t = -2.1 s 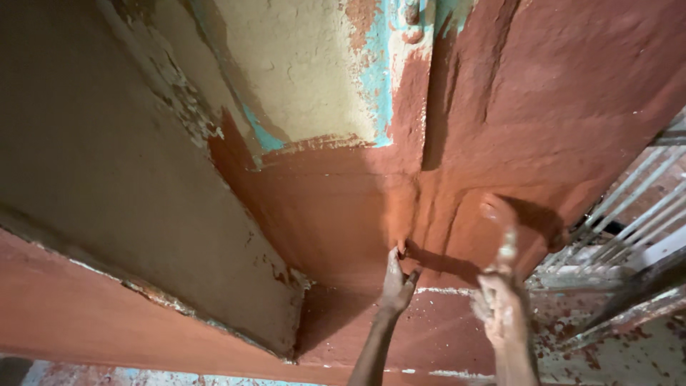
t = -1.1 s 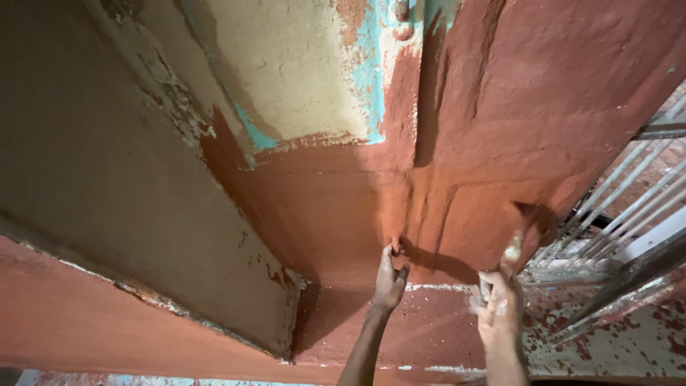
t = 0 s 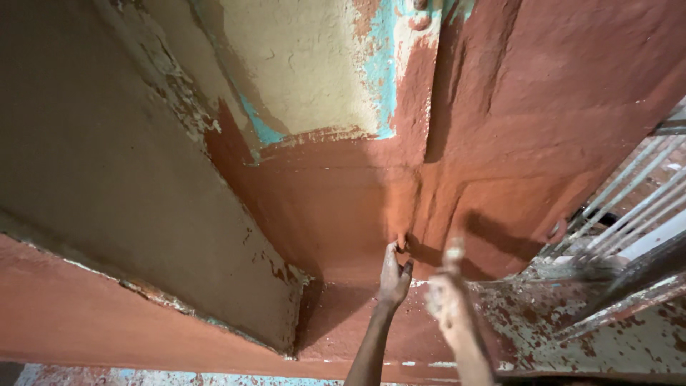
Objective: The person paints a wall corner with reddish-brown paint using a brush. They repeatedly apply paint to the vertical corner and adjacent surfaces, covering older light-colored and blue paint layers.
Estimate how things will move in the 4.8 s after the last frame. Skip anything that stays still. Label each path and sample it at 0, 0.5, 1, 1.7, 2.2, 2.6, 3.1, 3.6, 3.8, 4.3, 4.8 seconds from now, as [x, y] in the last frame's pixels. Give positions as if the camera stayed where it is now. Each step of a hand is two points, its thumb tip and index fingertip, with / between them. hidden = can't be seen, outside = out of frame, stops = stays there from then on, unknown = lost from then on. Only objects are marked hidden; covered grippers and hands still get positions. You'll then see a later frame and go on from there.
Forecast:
wide paintbrush with wooden handle: [454, 249] [436, 250] [433, 245] [428, 238] [414, 238] [374, 249] [481, 241] [369, 253] [461, 243] [391, 246] [473, 237]
right hand: [431, 280]/[438, 276] [431, 283]/[432, 279] [414, 273]/[419, 276] [417, 272]/[420, 267] [401, 273]/[402, 272] [374, 289]/[379, 284] [455, 277]/[453, 273] [368, 287]/[372, 284] [446, 265]/[454, 266] [377, 276]/[380, 272] [445, 268]/[453, 261]

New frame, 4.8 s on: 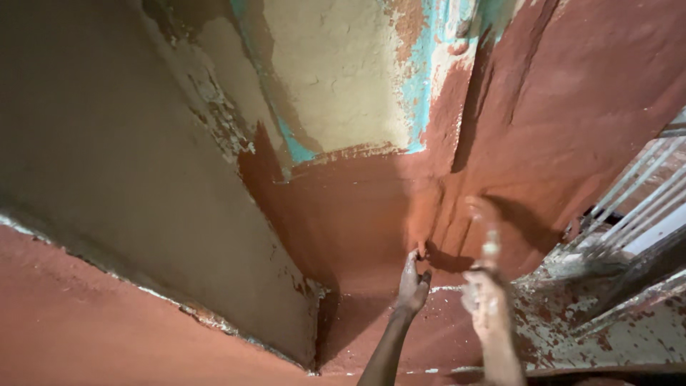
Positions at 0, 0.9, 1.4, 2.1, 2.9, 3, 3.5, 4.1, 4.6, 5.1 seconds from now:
wide paintbrush with wooden handle: [491, 241] [435, 245] [434, 246] [539, 244] [527, 243] [529, 242] [411, 252] [437, 250] [526, 245] [413, 259]
right hand: [467, 273]/[473, 266] [423, 279]/[426, 275] [423, 277]/[428, 272] [506, 265]/[514, 264] [510, 271]/[505, 272] [500, 268]/[502, 262] [418, 297]/[419, 293] [425, 287]/[421, 286] [499, 263]/[501, 280] [423, 294]/[420, 299]

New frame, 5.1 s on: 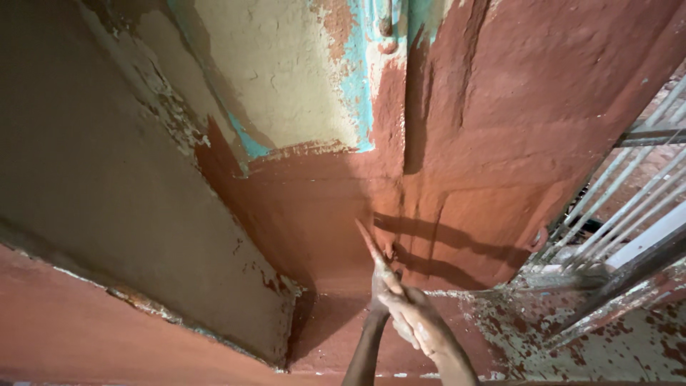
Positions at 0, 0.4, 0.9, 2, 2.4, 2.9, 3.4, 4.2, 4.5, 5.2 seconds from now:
wide paintbrush with wooden handle: [379, 261] [474, 242] [369, 262] [426, 244] [528, 256] [426, 261] [426, 292] [425, 315] [429, 264] [434, 301]
left hand: [401, 255]/[386, 231] [403, 263]/[394, 240] [380, 258]/[382, 242] [405, 260]/[394, 237] [406, 261]/[394, 242] [391, 269]/[389, 234] stops
right hand: [385, 296]/[385, 301] [461, 270]/[456, 273] [375, 296]/[378, 301] [429, 278]/[426, 285] [496, 265]/[498, 264] [413, 282]/[433, 264] [411, 306]/[420, 303] [410, 322]/[409, 310] [411, 283]/[422, 283] [420, 316]/[431, 304]

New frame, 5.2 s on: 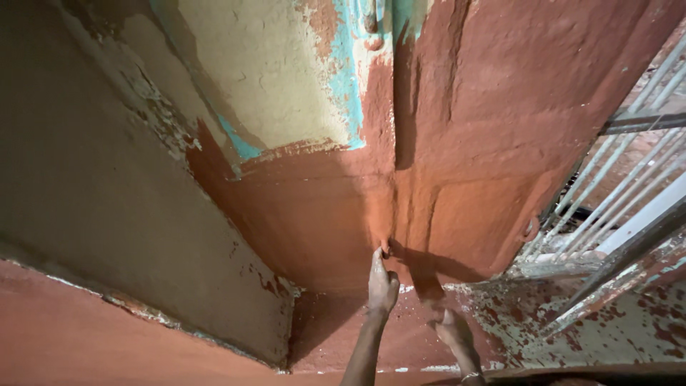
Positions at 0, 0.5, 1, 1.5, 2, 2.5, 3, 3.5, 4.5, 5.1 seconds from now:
wide paintbrush with wooden handle: [431, 295] [440, 238] [441, 290] [434, 250] [387, 248] [495, 240] [406, 257] [455, 255] [392, 257] [401, 260]
right hand: [418, 310]/[428, 298] [425, 268]/[439, 273] [428, 296]/[435, 296] [430, 287]/[435, 281] [398, 282]/[411, 272] [477, 269]/[494, 272] [411, 289]/[420, 273] [448, 284]/[459, 280] [400, 296]/[409, 276] [414, 286]/[420, 289]

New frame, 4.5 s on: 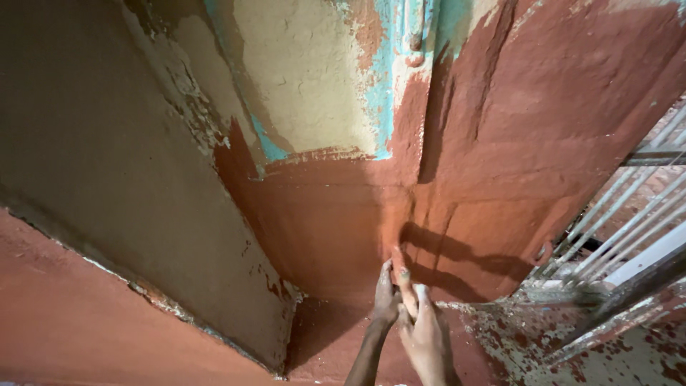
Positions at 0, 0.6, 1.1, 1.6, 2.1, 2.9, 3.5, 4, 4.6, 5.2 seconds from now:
wide paintbrush with wooden handle: [401, 270] [410, 275] [524, 265] [377, 280] [513, 274] [412, 271] [451, 257] [420, 270] [417, 272] [444, 281]
left hand: [407, 277]/[400, 249] [399, 279]/[397, 249] [400, 284]/[398, 250] [402, 275]/[402, 246] [399, 281]/[397, 245] [408, 274]/[397, 248] [401, 280]/[401, 253] [409, 282]/[403, 247] [414, 275]/[403, 236] [417, 300]/[413, 245]
right hand: [406, 310]/[417, 290] [422, 301]/[427, 305] [531, 295]/[508, 313] [391, 308]/[392, 308] [507, 290]/[492, 296] [418, 291]/[410, 298] [454, 278]/[442, 278] [399, 292]/[397, 292] [410, 299]/[412, 304] [429, 302]/[426, 298]

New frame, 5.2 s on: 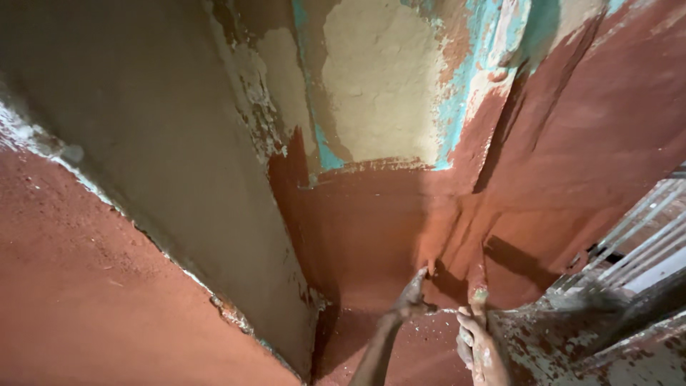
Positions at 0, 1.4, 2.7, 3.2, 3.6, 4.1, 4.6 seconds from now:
wide paintbrush with wooden handle: [478, 288] [506, 285] [528, 306] [532, 291] [528, 286] [431, 277] [482, 267]
left hand: [451, 308]/[444, 253] [429, 318]/[414, 296] [479, 324]/[480, 327] [442, 310]/[440, 319] [406, 265]/[402, 267] [435, 290]/[413, 273] [446, 301]/[413, 272]
right hand: [464, 310]/[460, 305] [479, 310]/[483, 302] [484, 312]/[490, 306] [532, 299]/[518, 301] [494, 284]/[491, 290] [427, 307]/[423, 299] [458, 288]/[459, 286]

